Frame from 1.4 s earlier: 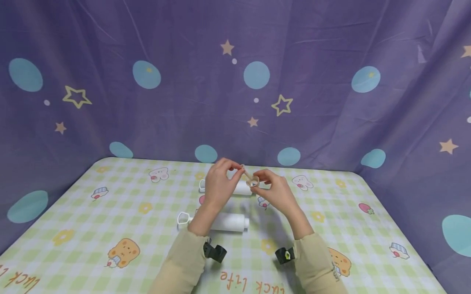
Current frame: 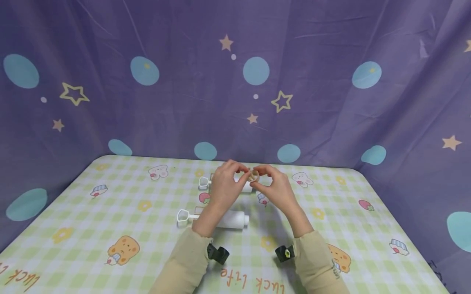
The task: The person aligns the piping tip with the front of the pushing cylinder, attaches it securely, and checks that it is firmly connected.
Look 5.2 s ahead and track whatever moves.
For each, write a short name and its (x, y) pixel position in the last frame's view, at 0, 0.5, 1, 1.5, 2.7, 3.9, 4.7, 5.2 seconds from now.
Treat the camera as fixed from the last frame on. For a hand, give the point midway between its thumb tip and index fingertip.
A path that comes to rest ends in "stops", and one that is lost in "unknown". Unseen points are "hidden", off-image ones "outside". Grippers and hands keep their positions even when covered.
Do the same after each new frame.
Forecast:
white pushing cylinder with loop handle: (224, 220) (224, 220) (224, 220) (224, 220) (224, 220) (225, 218) (224, 209) (225, 195)
beige piping tip: (252, 176) (254, 175) (255, 175) (254, 175) (253, 192) (257, 210) (256, 206) (258, 193)
left hand: (244, 172) (246, 174) (247, 174) (248, 175) (235, 191) (230, 220) (231, 209) (231, 195)
right hand: (247, 176) (247, 176) (248, 175) (248, 175) (248, 191) (250, 210) (248, 204) (250, 193)

